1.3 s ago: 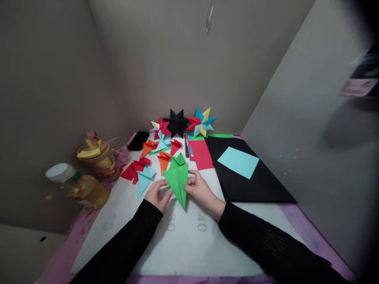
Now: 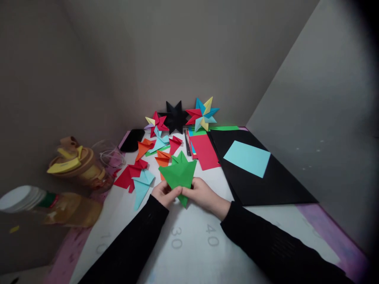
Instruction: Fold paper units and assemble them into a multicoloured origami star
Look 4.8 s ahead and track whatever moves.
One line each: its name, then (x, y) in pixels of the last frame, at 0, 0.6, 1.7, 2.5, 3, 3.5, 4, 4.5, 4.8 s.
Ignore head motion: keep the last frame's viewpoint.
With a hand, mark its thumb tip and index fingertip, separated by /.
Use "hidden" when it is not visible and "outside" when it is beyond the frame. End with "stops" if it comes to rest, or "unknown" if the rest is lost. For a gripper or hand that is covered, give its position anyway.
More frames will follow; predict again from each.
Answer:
green folded paper unit: (179, 176) (174, 175) (161, 207) (169, 174) (170, 174) (163, 177) (161, 175) (155, 172) (162, 174)
right hand: (178, 191)/(176, 188) (186, 184)/(190, 183) (178, 213)/(173, 199) (181, 190)/(175, 189) (181, 190)/(180, 182) (180, 187)/(182, 187) (177, 194)/(184, 199) (179, 192)/(180, 192) (178, 193)/(181, 195)

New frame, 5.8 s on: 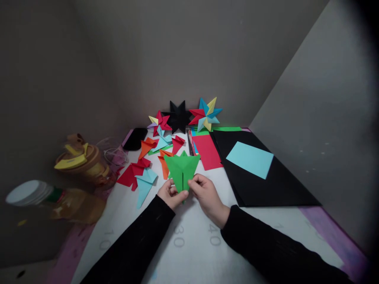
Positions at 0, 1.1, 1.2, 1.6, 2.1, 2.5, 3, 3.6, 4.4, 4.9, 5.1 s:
green folded paper unit: (182, 171) (196, 166) (199, 164) (198, 164) (194, 165) (191, 174) (179, 179) (192, 174) (201, 169) (201, 172) (202, 175)
left hand: (189, 192)/(182, 184) (187, 192)/(187, 196) (187, 192)/(187, 196) (189, 192)/(187, 192) (183, 187)/(180, 185) (175, 185)/(176, 177) (178, 186)/(173, 189) (179, 189)/(182, 184) (180, 189)/(181, 187) (177, 188)/(180, 187) (177, 191)/(182, 190)
right hand: (188, 182)/(194, 188) (188, 179)/(194, 184) (190, 176)/(197, 181) (190, 178)/(195, 182) (190, 177)/(193, 181) (187, 183)/(185, 182) (187, 185)/(185, 186) (189, 183)/(187, 185) (191, 182)/(192, 182) (193, 184)/(194, 181) (193, 185)/(195, 180)

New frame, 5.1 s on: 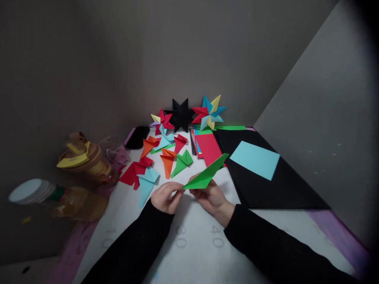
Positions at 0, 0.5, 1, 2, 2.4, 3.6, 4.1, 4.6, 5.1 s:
green folded paper unit: (205, 175) (206, 172) (208, 168) (198, 168) (200, 167) (187, 171) (186, 172) (183, 173) (175, 168)
left hand: (180, 191)/(184, 190) (181, 188)/(178, 188) (187, 191)/(181, 187) (185, 191)/(185, 196) (187, 194)/(188, 199) (181, 186)/(180, 190) (182, 185)/(179, 192) (180, 184)/(175, 192) (169, 177)/(166, 185)
right hand: (196, 185)/(197, 180) (193, 188)/(192, 186) (192, 180)/(195, 182) (187, 188)/(190, 190) (188, 186)/(193, 187) (182, 195)/(185, 197) (183, 196)/(187, 197) (182, 196)/(184, 195) (181, 198)/(189, 201)

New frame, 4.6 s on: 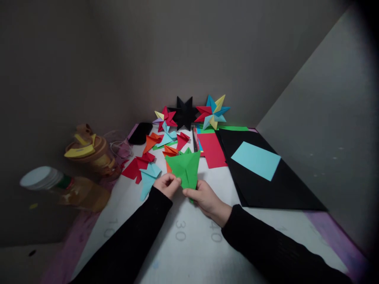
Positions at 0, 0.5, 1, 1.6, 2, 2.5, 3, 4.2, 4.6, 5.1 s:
green folded paper unit: (185, 168) (177, 164) (165, 157) (172, 175) (176, 178) (174, 175) (184, 163) (203, 187) (205, 193) (206, 188)
left hand: (182, 179)/(177, 186) (172, 171)/(168, 179) (163, 167)/(160, 174) (178, 176)/(177, 176) (145, 157)/(151, 158) (183, 180)/(182, 180) (153, 161)/(151, 161) (185, 190)/(187, 174) (188, 196)/(197, 190) (191, 199)/(192, 196)
right hand: (183, 191)/(185, 190) (182, 192)/(190, 195) (183, 192)/(188, 196) (182, 198)/(189, 200) (185, 196)/(193, 198) (187, 188)/(190, 194) (195, 174)/(197, 180) (210, 187)/(207, 185) (205, 196)/(203, 187) (206, 196)/(207, 192)

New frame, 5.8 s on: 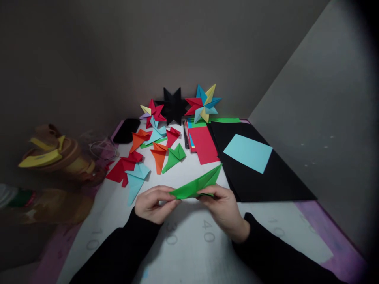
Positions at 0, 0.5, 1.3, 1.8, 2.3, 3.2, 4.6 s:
green folded paper unit: (196, 186) (197, 179) (190, 182) (200, 180) (201, 182) (206, 173) (191, 181)
left hand: (178, 199)/(176, 201) (184, 192)/(172, 186) (189, 194)/(181, 199) (185, 196)/(183, 185) (189, 201)/(184, 190) (177, 187)/(171, 180) (184, 196)/(182, 206)
right hand: (198, 197)/(198, 194) (206, 181)/(212, 171) (193, 190)/(195, 193) (196, 186)/(202, 193) (195, 193)/(193, 190) (201, 180)/(206, 188) (203, 181)/(207, 192)

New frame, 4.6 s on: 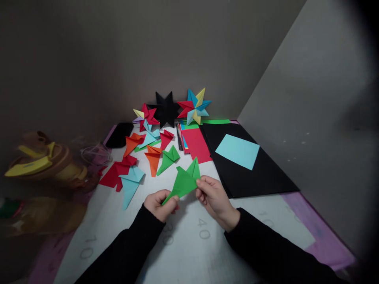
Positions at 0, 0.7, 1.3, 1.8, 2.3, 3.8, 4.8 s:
green folded paper unit: (185, 181) (184, 207) (182, 208) (185, 209) (191, 203) (163, 181) (181, 185)
left hand: (178, 197)/(177, 207) (184, 201)/(179, 204) (178, 196)/(176, 204) (179, 199)/(178, 206) (171, 189)/(171, 190) (162, 180)/(159, 190) (168, 187)/(165, 179)
right hand: (196, 181)/(200, 191) (184, 199)/(191, 202) (188, 192)/(194, 200) (183, 199)/(191, 205) (189, 192)/(194, 197) (186, 197)/(191, 188) (195, 181)/(195, 194)

